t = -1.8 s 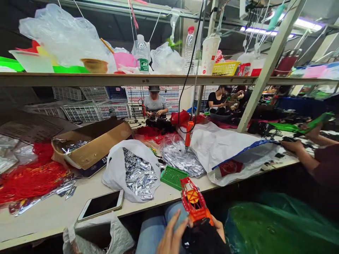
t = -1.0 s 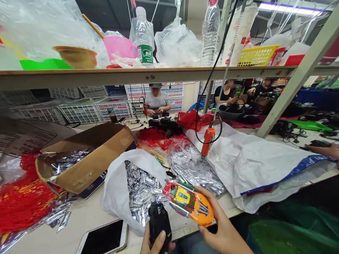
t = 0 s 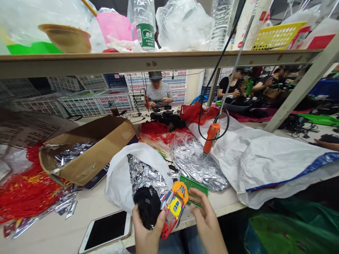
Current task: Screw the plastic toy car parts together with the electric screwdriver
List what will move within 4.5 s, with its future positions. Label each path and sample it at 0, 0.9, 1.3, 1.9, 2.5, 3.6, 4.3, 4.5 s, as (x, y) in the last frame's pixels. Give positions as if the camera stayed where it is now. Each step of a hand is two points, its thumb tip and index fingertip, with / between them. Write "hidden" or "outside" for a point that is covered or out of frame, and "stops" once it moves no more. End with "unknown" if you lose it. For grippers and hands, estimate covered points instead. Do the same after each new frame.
orange and red toy car body: (174, 207) (186, 210) (174, 209) (174, 211) (172, 212) (178, 213) (174, 209) (174, 208)
black toy car chassis: (148, 206) (171, 216) (161, 209) (163, 213) (164, 215) (169, 213) hidden hidden
orange electric screwdriver: (211, 138) (211, 138) (211, 138) (211, 138) (211, 138) (219, 162) (216, 174) (227, 173)
left hand: (160, 207)/(145, 202) (173, 207)/(166, 197) (159, 202)/(158, 198) (175, 206)/(163, 195) (174, 214)/(164, 199) (178, 205)/(169, 196) (169, 206)/(161, 194) (178, 210)/(178, 203)
right hand: (189, 202)/(188, 190) (193, 204)/(186, 187) (177, 224)/(175, 198) (176, 225)/(174, 203) (176, 226)/(176, 203) (205, 163)/(206, 159) (202, 173)/(204, 173) (207, 174)/(207, 172)

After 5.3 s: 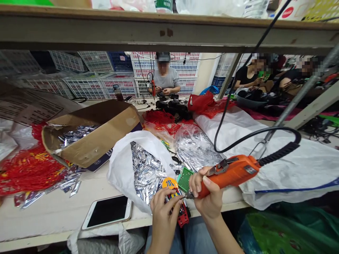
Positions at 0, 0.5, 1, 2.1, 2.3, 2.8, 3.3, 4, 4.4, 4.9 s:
orange and red toy car body: (175, 200) (176, 201) (175, 201) (176, 204) (176, 204) (175, 200) (175, 200) (174, 200) (173, 196) (167, 195)
orange electric screwdriver: (227, 175) (221, 172) (212, 174) (169, 159) (162, 162) (183, 149) (174, 155) (192, 152) (233, 166) (239, 170)
left hand: (176, 200)/(182, 197) (173, 200)/(178, 197) (172, 200)/(178, 191) (177, 209)/(175, 193) (179, 208)/(174, 193) (181, 208)/(175, 190) (182, 209)/(176, 191) (177, 211)/(176, 192) (176, 207)/(169, 184) (161, 192)/(161, 182)
right hand: (203, 177)/(202, 176) (198, 174)/(197, 173) (191, 174)/(191, 173) (155, 165)/(159, 169) (148, 172)/(155, 173) (169, 151)/(171, 154) (162, 156)/(166, 160) (179, 152)/(180, 153) (215, 163)/(218, 163) (219, 165)/(222, 166)

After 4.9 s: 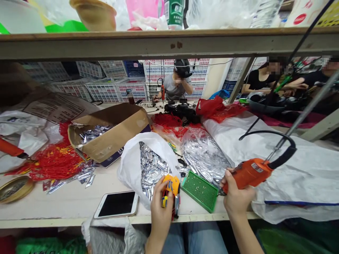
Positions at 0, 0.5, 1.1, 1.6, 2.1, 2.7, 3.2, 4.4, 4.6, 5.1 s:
orange and red toy car body: (171, 195) (175, 188) (163, 189) (169, 205) (174, 215) (179, 211) (184, 223) (182, 216) (183, 224) (179, 226)
black toy car chassis: (176, 205) (175, 196) (174, 185) stops
orange electric screwdriver: (246, 176) (242, 176) (244, 177) (239, 173) (228, 137) stops
left hand: (166, 191)/(166, 181) (179, 197)/(175, 180) (150, 191)/(155, 175) (150, 211)/(159, 186) (155, 238)/(162, 202) (175, 235)/(174, 196) outside/(184, 208) (189, 237)/(193, 199) outside/(193, 207) (188, 243)/(181, 215)
right hand: (225, 169)/(229, 171) (222, 170)/(226, 172) (223, 171)/(226, 173) (220, 171)/(223, 171) (194, 197)/(191, 197) (195, 201)/(189, 205) (203, 208)/(191, 214) (194, 197)/(185, 205) (194, 203)/(195, 213) (189, 217)/(181, 208)

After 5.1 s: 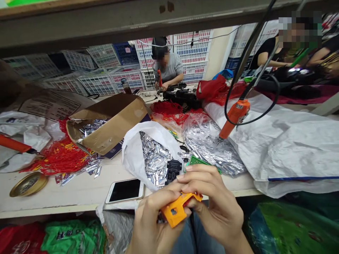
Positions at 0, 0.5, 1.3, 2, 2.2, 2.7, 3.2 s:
orange and red toy car body: (180, 208) (183, 208) (189, 197) (186, 193) (180, 195) (170, 200) (164, 191)
left hand: (190, 223)/(182, 198) (180, 206)/(179, 197) (188, 203)/(184, 186) (183, 187)/(182, 182) (171, 177)/(171, 174) (167, 187)/(168, 179) (165, 232)/(165, 191)
right hand: (190, 200)/(181, 191) (189, 203)/(183, 196) (194, 194)/(187, 185) (188, 183)/(184, 179) (184, 181)/(184, 164) (173, 187)/(169, 179) (163, 207)/(164, 192)

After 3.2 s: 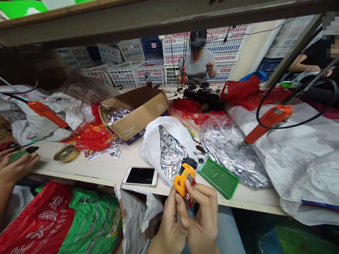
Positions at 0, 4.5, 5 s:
white woven sack: (137, 220) hidden (125, 224)
right hand: (182, 197)/(188, 183) (150, 192)/(137, 180) (150, 191)/(136, 180)

